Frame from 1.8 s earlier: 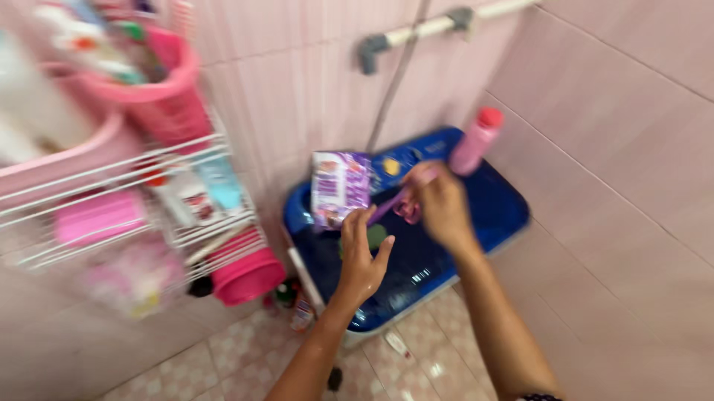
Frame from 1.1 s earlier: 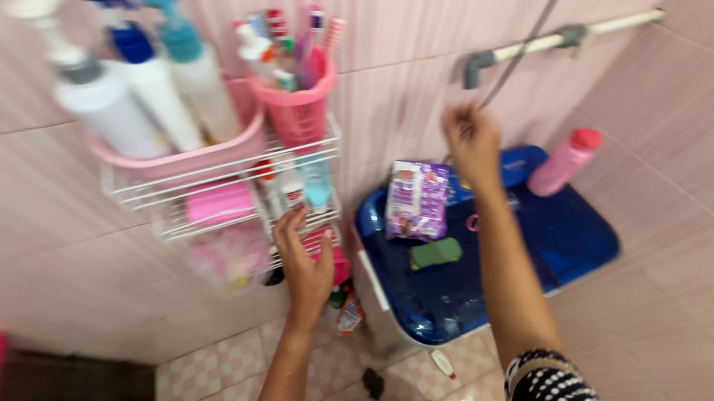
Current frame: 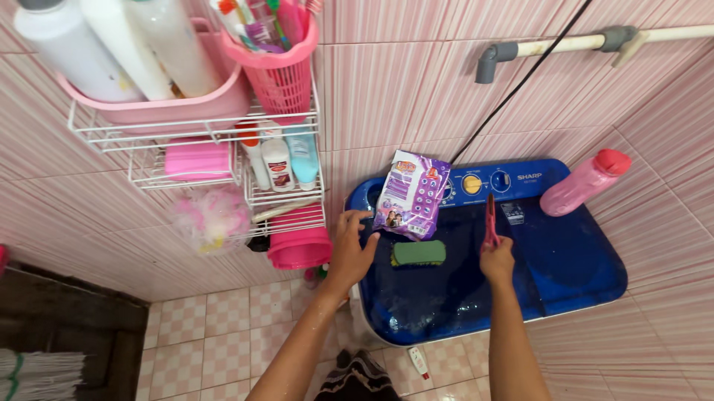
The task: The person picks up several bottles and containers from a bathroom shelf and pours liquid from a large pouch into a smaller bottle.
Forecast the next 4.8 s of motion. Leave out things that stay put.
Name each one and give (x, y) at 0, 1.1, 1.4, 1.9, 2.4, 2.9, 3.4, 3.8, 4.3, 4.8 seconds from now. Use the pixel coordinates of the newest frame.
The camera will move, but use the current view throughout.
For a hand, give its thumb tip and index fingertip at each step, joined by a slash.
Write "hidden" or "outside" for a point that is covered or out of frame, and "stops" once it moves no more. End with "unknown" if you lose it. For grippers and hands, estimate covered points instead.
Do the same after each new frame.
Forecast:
pink plastic bottle: (578, 187) (592, 190) (569, 191) (487, 253) (431, 277) (393, 244) (381, 260) (381, 247) (410, 241) (420, 232)
red bottle cap: (611, 163) (621, 159) (610, 167) (524, 215) (452, 232) (435, 220) (469, 222) (511, 255) stops
purple refill pouch: (412, 195) (412, 195) (412, 195) (412, 195) (412, 195) (412, 195) (412, 195) (412, 195) (420, 189) (494, 165)
pink scissors: (491, 226) (510, 222) (503, 228) (488, 241) stops
left hand: (376, 236)/(368, 214) (503, 240)/(499, 216) (530, 227)/(521, 188) (463, 298)/(468, 235) (414, 314)/(444, 261) (395, 276)/(398, 226) (386, 283)/(395, 233) (394, 265)/(382, 227) (420, 257)/(409, 227) (430, 258)/(388, 198)
right hand: (486, 242)/(498, 237) (583, 169)/(608, 156) (558, 182)/(562, 178) (481, 248)/(469, 231) (431, 258)/(422, 244) (422, 244)/(416, 216) (450, 241)/(450, 219) (467, 239)/(489, 221) (446, 186)/(441, 192) (541, 155)/(535, 164)

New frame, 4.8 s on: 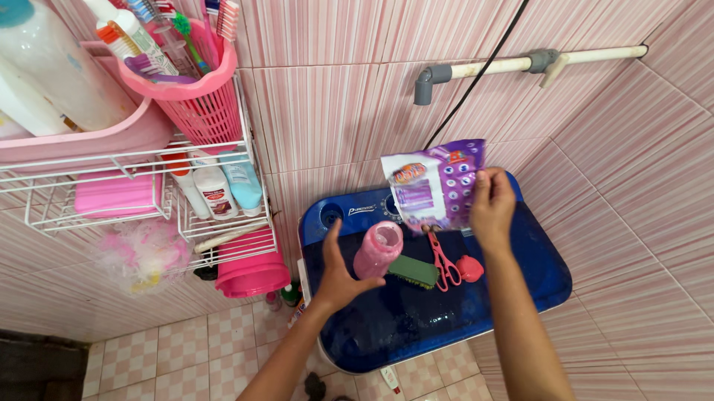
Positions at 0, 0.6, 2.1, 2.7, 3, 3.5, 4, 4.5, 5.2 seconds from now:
purple refill pouch: (435, 186) (433, 201) (437, 209) (428, 205) (422, 202) (415, 198) (406, 196) (403, 196) (398, 192)
left hand: (382, 282)/(335, 223) (426, 239)/(411, 220) (369, 223)/(373, 217) (372, 226)/(371, 221) stops
right hand: (482, 172)/(477, 181) (488, 255)/(476, 223) (452, 215)/(537, 158) (454, 203)/(524, 142) (448, 194)/(513, 128) (447, 183)/(478, 120) (431, 176)/(450, 116) (427, 178)/(436, 121) (421, 171)/(423, 123)

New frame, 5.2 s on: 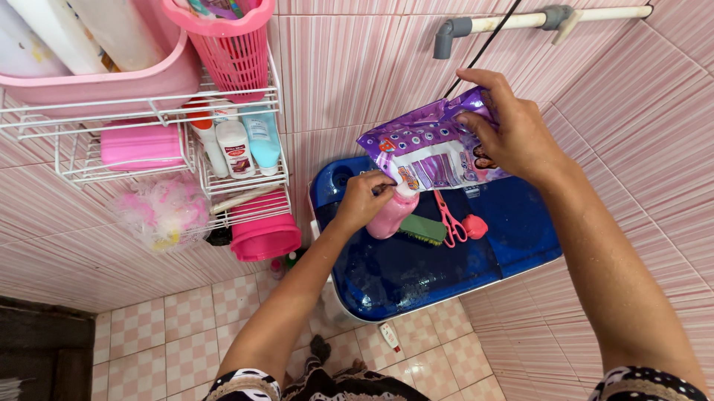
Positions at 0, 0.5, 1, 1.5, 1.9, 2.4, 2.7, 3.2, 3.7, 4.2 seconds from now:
right hand: (459, 121)/(466, 70) (452, 120)/(456, 75) (443, 121)/(446, 82) (441, 122)/(441, 87) (433, 123)/(431, 86) (429, 126)/(429, 86) (434, 124)/(428, 90) (425, 129)/(426, 95) (443, 126)/(441, 102) (447, 123)/(442, 99)

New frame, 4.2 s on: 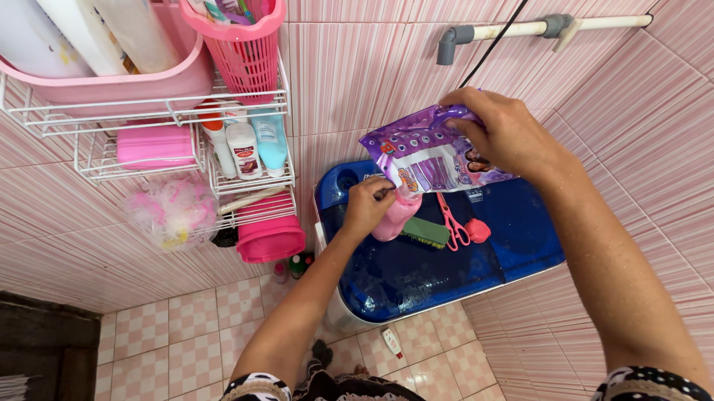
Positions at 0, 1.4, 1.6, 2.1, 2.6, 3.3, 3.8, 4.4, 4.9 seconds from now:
purple refill pouch: (435, 153) (429, 150) (430, 151) (429, 150) (431, 154) (434, 155) (434, 158) (437, 166) (467, 156)
left hand: (393, 193)/(392, 185) (393, 193)/(392, 186) (392, 193)/(392, 186) (392, 194)/(390, 185) (391, 193)/(390, 186) (390, 192)/(388, 185) (391, 193)/(389, 186) (394, 192)/(392, 184) (394, 161)/(391, 159)
right hand: (449, 126)/(444, 102) (441, 126)/(430, 102) (440, 127)/(430, 105) (442, 129)/(430, 105) (443, 132)/(425, 115) (449, 135)/(433, 120) (451, 133)/(435, 118) (453, 150)/(428, 134) (509, 172)/(521, 141)

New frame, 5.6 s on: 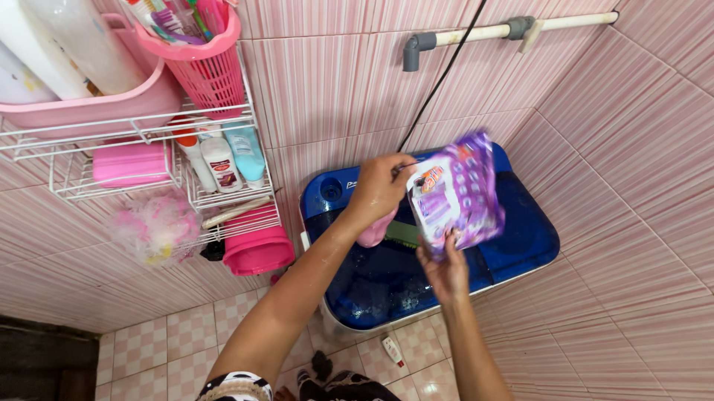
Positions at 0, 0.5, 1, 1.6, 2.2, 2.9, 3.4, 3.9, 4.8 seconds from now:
pink plastic bottle: (377, 227) (377, 227) (377, 227) (377, 227) (377, 227) (377, 227) (370, 222) (375, 205) (359, 198)
red bottle cap: (480, 239) (480, 239) (480, 239) (480, 239) (466, 233) (379, 197) (367, 198) (367, 186) (344, 178)
purple refill pouch: (455, 195) (421, 152) (413, 153) (464, 184) (406, 256) (411, 284) (403, 286) stops
left hand: (416, 168)/(416, 163) (363, 193)/(363, 191) (363, 200)/(367, 197) (386, 196)/(390, 190) (374, 237)/(375, 236) (356, 263)/(354, 263) (387, 246)/(351, 210) (401, 221)/(376, 185) (389, 216)/(363, 181)
right hand: (461, 237)/(450, 227) (469, 156)/(473, 143) (456, 153)/(459, 135) (468, 216)/(470, 202) (449, 229)/(473, 216) (377, 203)/(371, 178) (382, 203)/(377, 177) (381, 203)/(396, 173) (365, 192)/(370, 170)

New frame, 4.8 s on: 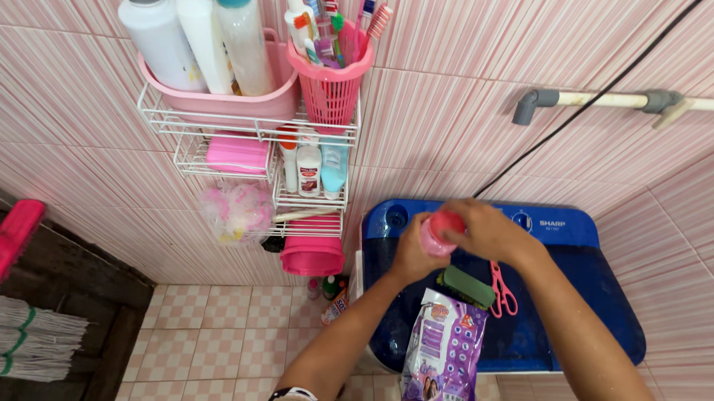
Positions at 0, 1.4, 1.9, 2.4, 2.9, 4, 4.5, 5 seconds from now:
pink plastic bottle: (436, 237) (324, 261) (235, 269) (139, 253) (199, 219) (241, 209) stops
red bottle cap: (447, 224) (332, 249) (226, 255) (107, 237) (179, 204) hidden hidden (234, 187)
green scrub brush: (466, 286) (466, 286) (466, 286) (466, 286) (466, 286) (466, 286) (466, 286) (421, 244)
pink and white bath puff: (236, 209) (236, 209) (236, 209) (235, 206) (284, 222) (290, 219) (304, 222) (305, 219)
left hand: (450, 258)/(433, 217) (341, 291)/(337, 234) (253, 284)/(223, 241) (155, 245)/(102, 227) (209, 212)/(167, 194) (237, 236)/(212, 223) (312, 228)/(313, 220) (319, 253)/(318, 232)
right hand: (437, 230)/(446, 209) (322, 255)/(331, 229) (230, 320)/(247, 256) (218, 233)/(218, 215) (301, 224)/(305, 206) (295, 227)/(301, 226) (382, 257)/(378, 235) (400, 243)/(417, 231)

